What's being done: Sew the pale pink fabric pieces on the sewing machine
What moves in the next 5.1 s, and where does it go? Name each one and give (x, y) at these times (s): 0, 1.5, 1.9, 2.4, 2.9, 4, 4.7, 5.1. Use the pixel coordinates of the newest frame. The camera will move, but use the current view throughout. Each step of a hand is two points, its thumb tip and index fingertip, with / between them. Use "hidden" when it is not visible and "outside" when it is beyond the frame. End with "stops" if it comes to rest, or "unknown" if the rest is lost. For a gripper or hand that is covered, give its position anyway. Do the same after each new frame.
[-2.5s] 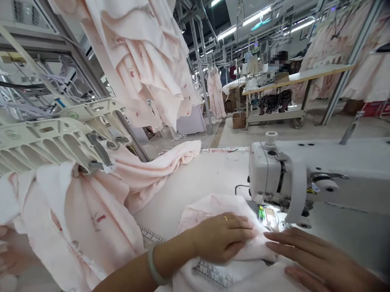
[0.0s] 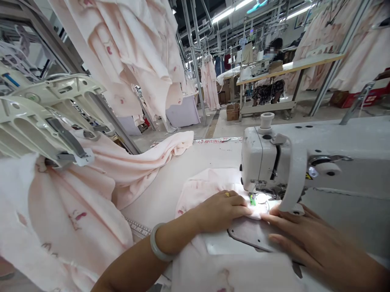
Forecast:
small pale pink fabric piece: (207, 188) (207, 183) (204, 177) (189, 170) stops
small pale pink fabric piece: (230, 274) (230, 274) (227, 285) (243, 290) (235, 280) (228, 259) (229, 250) (227, 238)
left hand: (243, 213)/(252, 215) (235, 202)/(248, 201) (236, 199)/(241, 190) (271, 243)/(262, 221) (245, 218)/(240, 201) (246, 224)/(253, 212) (246, 223)/(255, 219) (245, 210)/(251, 209)
right hand: (270, 235)/(254, 217) (270, 237)/(258, 224) (268, 272)/(269, 261) (269, 225)/(264, 222) (270, 235)/(255, 215) (267, 232)/(251, 208) (269, 234)/(252, 224) (271, 233)/(254, 213)

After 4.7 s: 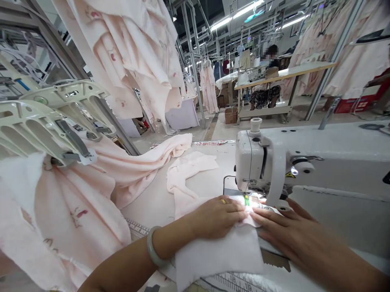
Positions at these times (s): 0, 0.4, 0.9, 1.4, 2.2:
small pale pink fabric piece: (221, 242) (220, 230) (221, 224) (222, 223) (219, 234)
left hand: (240, 221)/(249, 219) (239, 210)/(246, 209) (233, 206)/(244, 204) (232, 204)/(242, 200) outside/(215, 271)
right hand: (261, 232)/(246, 223) (263, 230)/(247, 212) (260, 232)/(247, 211) (263, 227)/(258, 222) (247, 265)/(227, 232)

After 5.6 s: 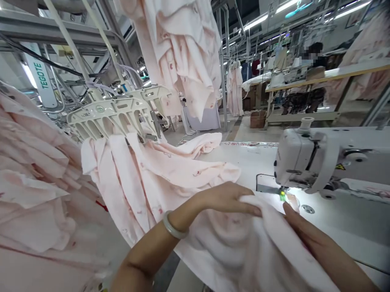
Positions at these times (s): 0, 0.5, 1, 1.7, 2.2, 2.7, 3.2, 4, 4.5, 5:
large pale pink printed garment: (210, 223) (215, 218) (205, 216) (204, 203) (197, 199) (194, 198) (195, 199) stops
left hand: (271, 220)/(257, 211) (233, 153)/(226, 162) (275, 197)/(275, 191) (277, 197)/(274, 197) (279, 208)/(275, 208) (277, 204)/(276, 205) (279, 207)/(274, 205) (276, 205)/(268, 206) (276, 200)/(274, 200) (274, 198)/(273, 198)

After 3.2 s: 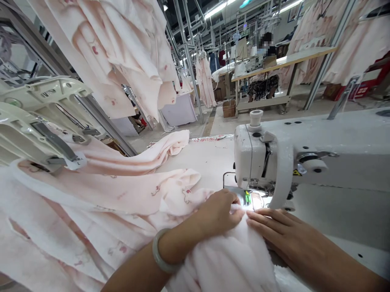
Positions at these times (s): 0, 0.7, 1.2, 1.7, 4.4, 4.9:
left hand: (243, 212)/(240, 209) (240, 210)/(234, 211) (241, 202)/(239, 202) (239, 199)/(238, 199) (230, 208)/(234, 204) (229, 215)/(239, 216)
right hand: (261, 237)/(242, 217) (264, 243)/(245, 221) (267, 228)/(249, 215) (266, 224)/(247, 211) (276, 289)/(256, 275) (254, 238)/(242, 223)

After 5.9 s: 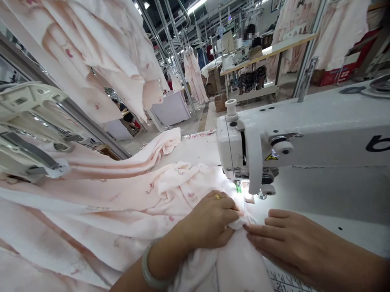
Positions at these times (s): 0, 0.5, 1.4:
left hand: (232, 225)/(242, 223) (232, 206)/(235, 206) (240, 219)/(246, 209)
right hand: (263, 237)/(246, 244) (256, 226)/(250, 232) (259, 232)/(252, 240)

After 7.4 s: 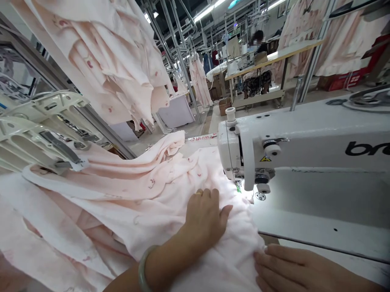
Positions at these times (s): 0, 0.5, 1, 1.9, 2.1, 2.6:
large pale pink printed garment: (152, 219) (152, 219) (151, 213) (163, 205) (163, 205) (164, 202)
left hand: (223, 204)/(216, 200) (215, 200)/(226, 191) (219, 193)/(232, 187) (211, 208)/(214, 204) (211, 208)/(223, 195) (218, 200)/(232, 188)

